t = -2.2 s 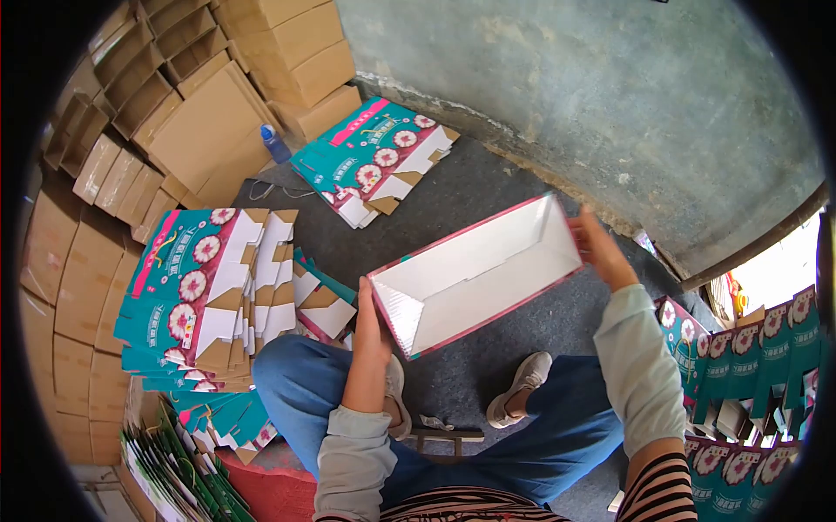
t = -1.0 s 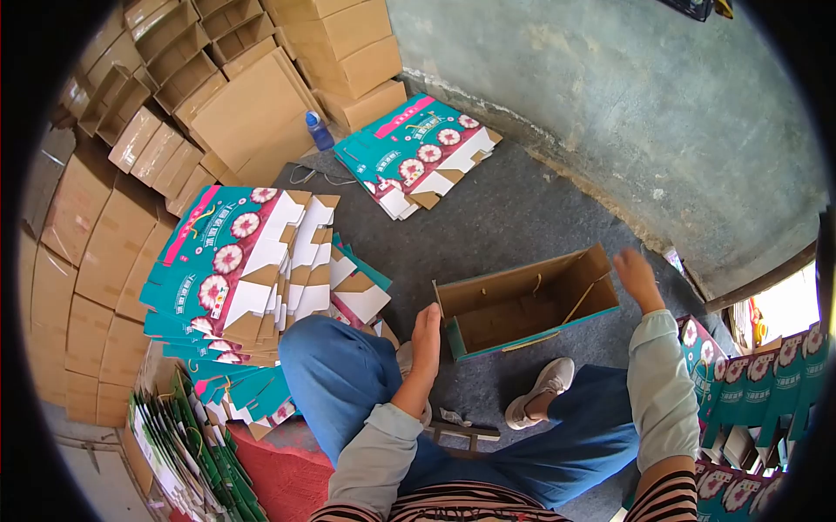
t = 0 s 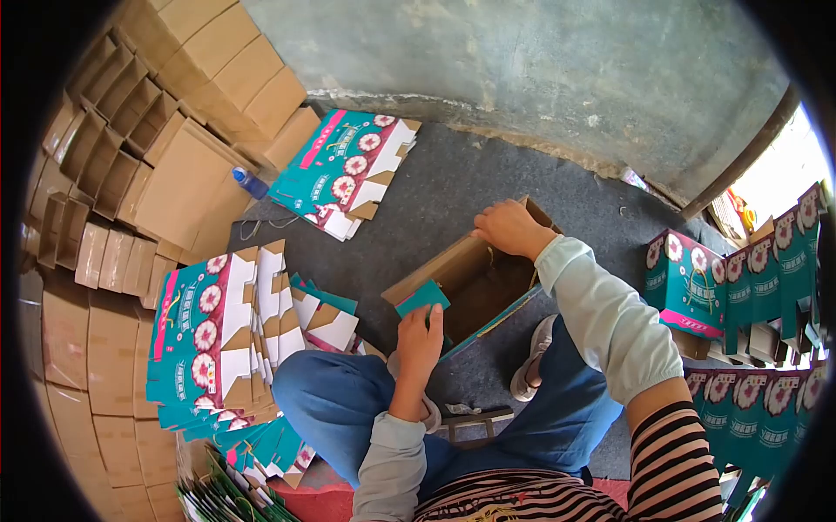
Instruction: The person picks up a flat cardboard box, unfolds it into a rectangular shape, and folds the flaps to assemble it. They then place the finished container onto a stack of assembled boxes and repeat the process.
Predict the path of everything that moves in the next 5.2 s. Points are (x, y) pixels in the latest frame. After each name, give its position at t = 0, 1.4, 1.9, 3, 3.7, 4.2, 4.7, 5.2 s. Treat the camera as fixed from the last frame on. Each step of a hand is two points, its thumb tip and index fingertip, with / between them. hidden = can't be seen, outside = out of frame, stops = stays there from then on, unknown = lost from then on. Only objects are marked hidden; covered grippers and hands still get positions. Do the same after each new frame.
teal and pink cardboard gift box: (473, 284) (479, 291) (479, 287) (481, 287) (472, 291) (477, 289) (607, 205) (701, 279)
left hand: (433, 308)/(424, 309) (423, 319)/(418, 312) (418, 323)/(415, 320) (442, 339)/(415, 306) (438, 333)/(415, 306) (430, 326)/(421, 330) (541, 273)/(530, 251) (667, 311)/(669, 273)
right hand: (478, 237)/(487, 228) (524, 254)/(525, 253) (516, 217)/(527, 208) (540, 228)/(556, 216) (537, 289)/(531, 259) (523, 263)/(533, 235) (665, 251)/(684, 223) (717, 353)/(732, 346)

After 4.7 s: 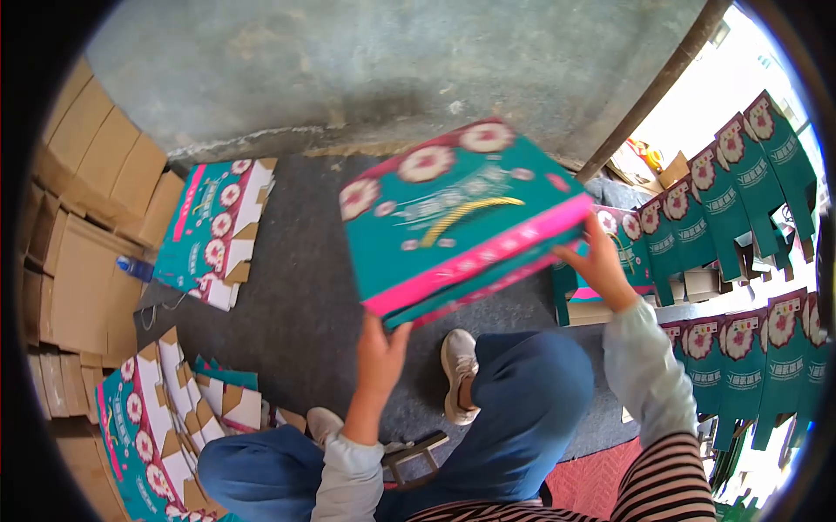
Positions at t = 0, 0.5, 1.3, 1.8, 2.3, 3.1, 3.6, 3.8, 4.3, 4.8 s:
teal and pink cardboard gift box: (464, 222) (613, 248) (611, 242) (609, 257) stops
teal and pink cardboard gift box: (144, 437) (144, 437) (144, 437) (144, 437) (151, 443) (155, 440) (141, 429) (143, 426) (166, 307) (342, 323)
left hand: (406, 319)/(387, 297) (578, 301)/(572, 257) (395, 416)/(375, 386) outside/(303, 506) (195, 464)/(167, 463) (189, 469)/(171, 465) (150, 492)/(133, 479) (118, 499)/(103, 489) unknown
right hand: (556, 250)/(575, 209) (652, 314)/(667, 301) (600, 251)/(614, 223) outside unknown

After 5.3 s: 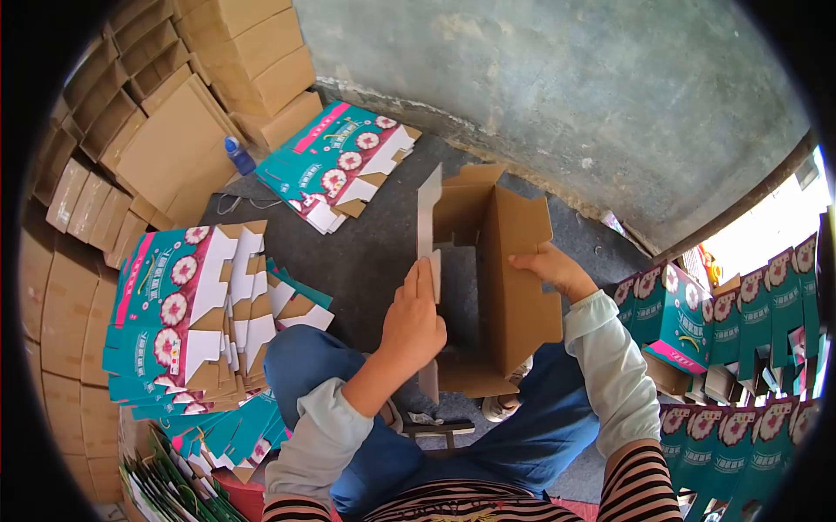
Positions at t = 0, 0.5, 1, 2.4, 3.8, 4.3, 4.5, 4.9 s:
teal and pink cardboard gift box: (486, 284) (486, 284) (477, 286) (489, 290) (486, 300) (481, 305) (481, 300) (465, 242)
left hand: (431, 316)/(421, 262) (463, 316)/(460, 263) (466, 316)/(460, 262) (523, 358)/(521, 325) (489, 360)/(477, 332) (374, 312)/(402, 340) (396, 319)/(414, 327) (356, 328)/(365, 313)
right hand: (512, 259)/(507, 252) (509, 249)/(519, 247) (492, 391)/(505, 369) (508, 222)/(498, 220) (530, 326)/(516, 296) (555, 230)/(552, 240) (554, 215)/(535, 237) (573, 216)/(548, 232)

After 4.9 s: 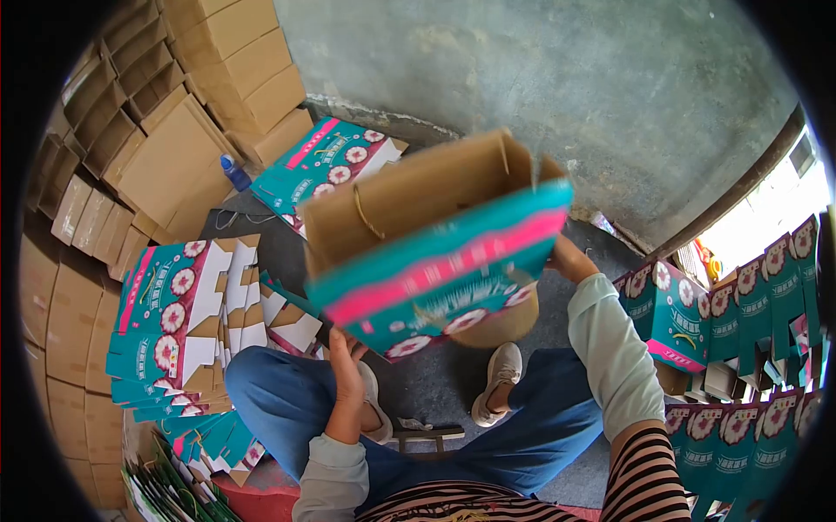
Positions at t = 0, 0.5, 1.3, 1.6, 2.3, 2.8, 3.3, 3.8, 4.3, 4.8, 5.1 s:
teal and pink cardboard gift box: (438, 248) (455, 326) (452, 305) (457, 301) (464, 305) (462, 306) (455, 305) (459, 306) (539, 244) (695, 310) (700, 310)
left hand: (333, 332)/(345, 318) (377, 339)/(372, 333) (387, 312)/(380, 321) (400, 320)/(397, 321) (374, 321)/(379, 318) (405, 334)/(395, 301) (408, 335)/(389, 297) (384, 318)/(371, 308) (464, 289)/(452, 266) (669, 346)/(664, 301) (671, 360)/(669, 314)
right hand: (545, 216)/(523, 234) (516, 261)/(508, 271) (502, 291)/(509, 284) (509, 275)/(510, 272) (511, 291)/(509, 261) (508, 293)/(508, 261) (509, 310)/(518, 303) (505, 293)/(520, 273) (601, 256)/(617, 233) (714, 377)/(724, 370) (721, 373)/(728, 374)

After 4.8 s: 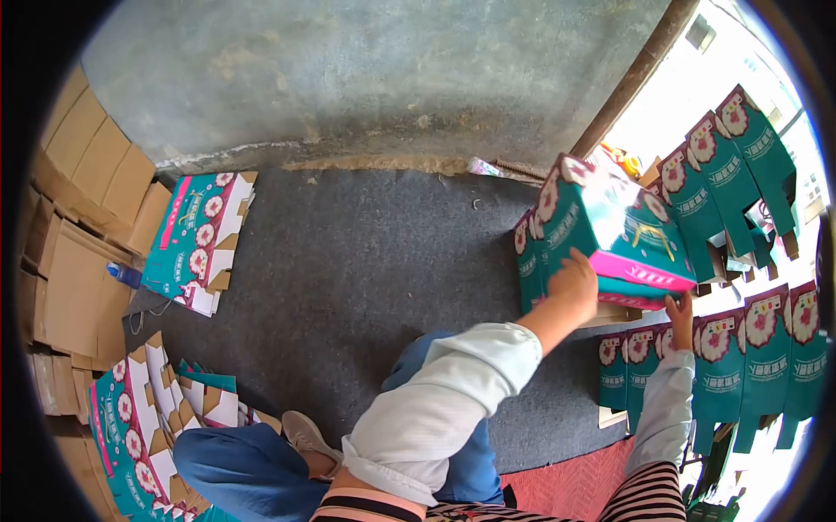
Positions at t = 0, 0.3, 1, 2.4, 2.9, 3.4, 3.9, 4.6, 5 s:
teal and pink cardboard gift box: (617, 235) (624, 230) (607, 228) (563, 303) stops
teal and pink cardboard gift box: (133, 437) (133, 437) (133, 437) (126, 447) (137, 391) (287, 387) (279, 354) (291, 353) (279, 353)
left hand: (591, 297)/(567, 246) (599, 313)/(580, 257) (418, 439)/(401, 408) (140, 464)/(137, 462) unknown
right hand: (667, 297)/(678, 284) (675, 288)/(684, 285) (608, 243)/(620, 218) (312, 393)/(298, 374) (164, 392)/(126, 355) (289, 369)/(308, 363) (297, 327)/(304, 322) (289, 289)/(293, 267) (278, 268)/(277, 243)

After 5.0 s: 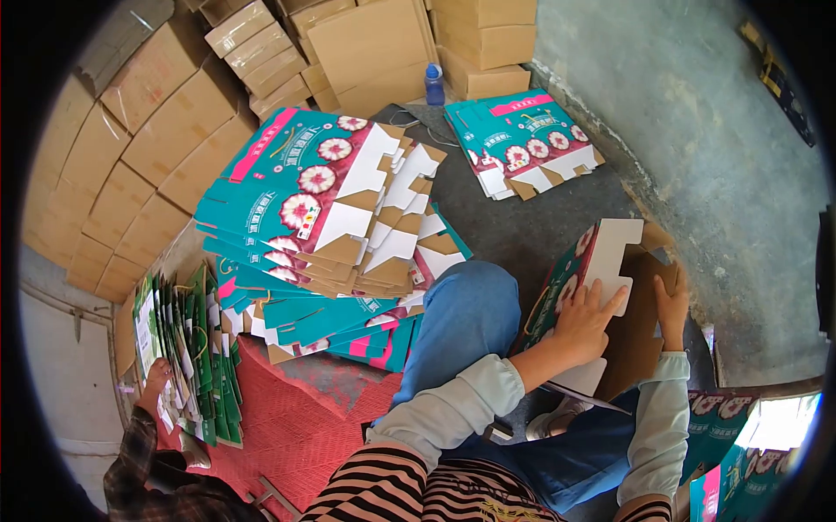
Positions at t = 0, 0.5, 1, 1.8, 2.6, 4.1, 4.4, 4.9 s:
teal and pink cardboard gift box: (604, 311) (603, 311) (616, 310) (628, 325) (631, 320) (634, 344) stops
left hand: (597, 332)/(620, 286) (599, 337)/(621, 295) (589, 354)/(608, 313) (601, 341)/(609, 319) (591, 374)/(608, 344) (593, 392)/(598, 357) (588, 383)/(601, 357) (592, 397)/(594, 360)
right hand: (661, 275)/(671, 262) (649, 266)/(651, 249) (633, 288)/(634, 278) (613, 403)/(629, 375) (634, 293)/(646, 277) (688, 311)/(671, 328) (671, 335)/(670, 323) (633, 379)/(637, 338)

